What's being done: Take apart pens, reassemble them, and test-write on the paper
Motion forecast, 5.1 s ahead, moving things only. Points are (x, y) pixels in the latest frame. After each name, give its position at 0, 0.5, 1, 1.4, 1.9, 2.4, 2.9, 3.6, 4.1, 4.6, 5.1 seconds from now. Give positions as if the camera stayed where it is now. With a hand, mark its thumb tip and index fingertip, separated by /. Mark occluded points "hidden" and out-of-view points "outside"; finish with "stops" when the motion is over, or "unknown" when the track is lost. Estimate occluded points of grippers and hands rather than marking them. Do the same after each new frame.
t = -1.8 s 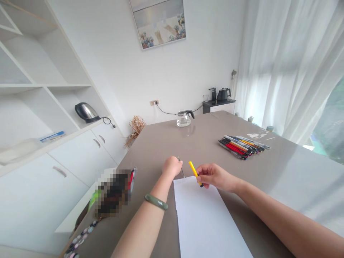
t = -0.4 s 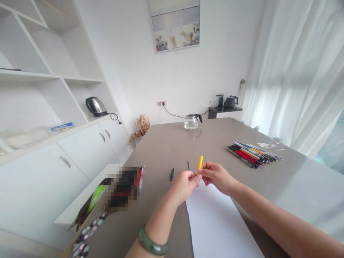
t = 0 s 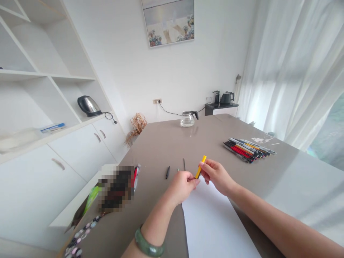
yellow pen barrel: (201, 166) (205, 164) (206, 164) (210, 166) (211, 166) (212, 164) (210, 164) (210, 164) (207, 160) (198, 161) (208, 161)
black pen cap with clip: (196, 177) (202, 176) hidden hidden hidden hidden hidden (203, 176) (201, 173) (186, 161) (188, 164)
left hand: (199, 180)/(196, 186) (202, 178)/(203, 187) (203, 177)/(203, 185) (203, 176)/(202, 179) (207, 179)/(206, 189) (209, 177)/(212, 184) (211, 180)/(214, 184) (207, 179)/(209, 176) (201, 176)/(201, 175) (187, 166)/(186, 167) (193, 170)/(190, 171)
right hand: (202, 164)/(202, 172) (206, 161)/(205, 169) (205, 162)/(207, 169) (201, 168)/(203, 172) (204, 167)/(209, 174) (206, 162)/(207, 171) (205, 162)/(208, 171) (203, 166)/(205, 170) (205, 162)/(203, 165) (196, 163)/(198, 162) (206, 163)/(207, 163)

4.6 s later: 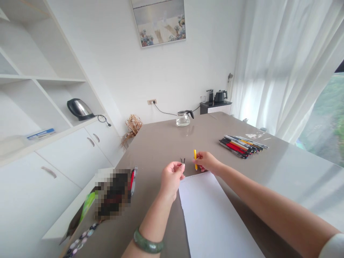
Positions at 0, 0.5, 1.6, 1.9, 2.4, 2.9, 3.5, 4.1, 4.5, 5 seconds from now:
yellow pen barrel: (196, 160) (205, 159) (207, 164) (208, 164) (205, 162) (206, 162) (211, 167) (208, 182) (219, 171) (225, 166)
black pen cap with clip: (183, 161) (185, 164) (194, 166) stops
longer white plastic pen plunger: hidden hidden hidden hidden hidden (199, 168) (201, 167) (204, 169) (214, 162) (221, 157)
left hand: (185, 165)/(183, 166) (191, 169)/(188, 170) (197, 161)/(199, 162) (198, 169)/(198, 169) (197, 171)/(198, 169) (199, 172)/(199, 169) (201, 172)/(202, 170) (204, 173)/(205, 172) (202, 170)/(202, 170) (206, 165)/(205, 162)
right hand: (193, 161)/(196, 160) (203, 161)/(204, 161) (215, 168)/(209, 171) (211, 163)/(208, 161) (211, 157)/(209, 158) (214, 155)/(213, 157) (214, 159)/(210, 160) (208, 170)/(206, 172) (218, 160)/(218, 163) (225, 157)/(224, 159)

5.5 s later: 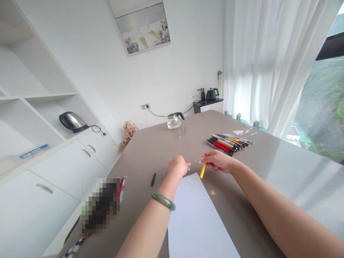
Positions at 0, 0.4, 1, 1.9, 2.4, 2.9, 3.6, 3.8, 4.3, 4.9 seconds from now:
yellow pen barrel: (203, 170) (198, 175) (193, 174) (201, 165) (200, 164) (200, 164) (200, 164) (200, 164) (199, 163) (193, 158)
longer white plastic pen plunger: (200, 162) (197, 169) (192, 169) stops
white sheet of paper: (197, 216) (197, 216) (197, 216) (190, 215) (190, 217) stops
left hand: (191, 165)/(185, 166) (152, 167)/(154, 170) (149, 171)/(155, 175) (194, 238)/(201, 206) outside/(207, 224) (201, 252)/(202, 220) (201, 242)/(202, 208) (200, 241)/(201, 207) unknown
right hand: (202, 160)/(204, 163) (198, 167)/(201, 170) (190, 170)/(196, 169) (193, 161)/(197, 158) (191, 156)/(195, 159) (205, 152)/(209, 156) (205, 157)/(211, 162) (205, 158)/(211, 162) (197, 165)/(205, 166) (192, 159)/(195, 165)

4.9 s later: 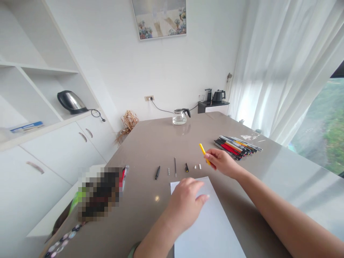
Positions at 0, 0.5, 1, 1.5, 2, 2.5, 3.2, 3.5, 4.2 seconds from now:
yellow pen barrel: (206, 156) (191, 175) (183, 168) (190, 176) (192, 175) (191, 174) (191, 174) (191, 173) (180, 168)
longer white plastic pen plunger: (200, 166) (200, 166) (200, 166) (200, 166) (196, 167) (195, 170) (194, 169) stops
left hand: (207, 197)/(206, 184) (193, 177)/(197, 172) (185, 172)/(187, 168) (190, 176)/(195, 171) (191, 177)/(196, 172) (192, 177)/(195, 173) (193, 177)/(197, 177) (193, 177)/(195, 175) (176, 167)/(174, 166)
right hand: (207, 156)/(208, 162) (194, 177)/(192, 177) (204, 164)/(202, 164) (202, 166)/(202, 167) (203, 167)/(200, 168) (200, 170)/(197, 171) (199, 170)/(194, 171) (199, 166)/(196, 168) (198, 169)/(195, 170)

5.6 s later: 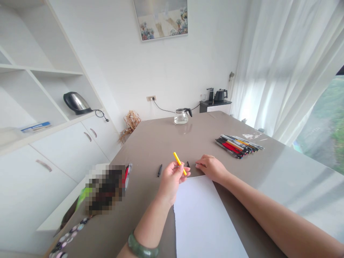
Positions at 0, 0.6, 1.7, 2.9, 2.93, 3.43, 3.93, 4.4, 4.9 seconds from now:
yellow pen barrel: (180, 163) (182, 163) (191, 164) (189, 166) (190, 166) (191, 166) (193, 168) (187, 164) (181, 165)
left hand: (184, 165)/(184, 165) (186, 166)/(186, 166) (182, 165)/(187, 162) (186, 169)/(188, 171) (186, 169)/(188, 171) (187, 169)/(190, 172) (191, 172)/(193, 174) (190, 169)/(191, 168) (184, 165)/(185, 164)
right hand: (198, 165)/(196, 166) (203, 160)/(201, 164) (202, 158)/(201, 161) (204, 155)/(202, 157) (205, 154)/(203, 158) (201, 161)/(198, 162) (200, 162)/(196, 162) (203, 157)/(200, 158) (201, 166)/(199, 169)

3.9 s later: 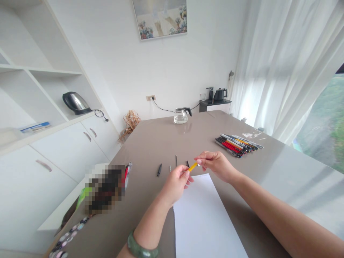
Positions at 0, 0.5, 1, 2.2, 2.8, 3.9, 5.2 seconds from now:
yellow pen barrel: (192, 168) (186, 163) (181, 164) (193, 170) (177, 161) (185, 164) (172, 161)
black pen cap with clip: (188, 163) (188, 163) (188, 163) (188, 163) (188, 163) (193, 155) (183, 168)
left hand: (190, 172)/(192, 173) (189, 169)/(190, 168) (183, 165)/(185, 163) (190, 176)/(195, 173) (180, 166)/(181, 161) (186, 171)/(187, 169) (176, 161)/(177, 162)
right hand: (199, 162)/(196, 162) (203, 156)/(199, 157) (200, 165)/(198, 168) (199, 164)/(195, 166) (201, 159)/(198, 161) (200, 152)/(194, 153) (188, 172)/(184, 168)

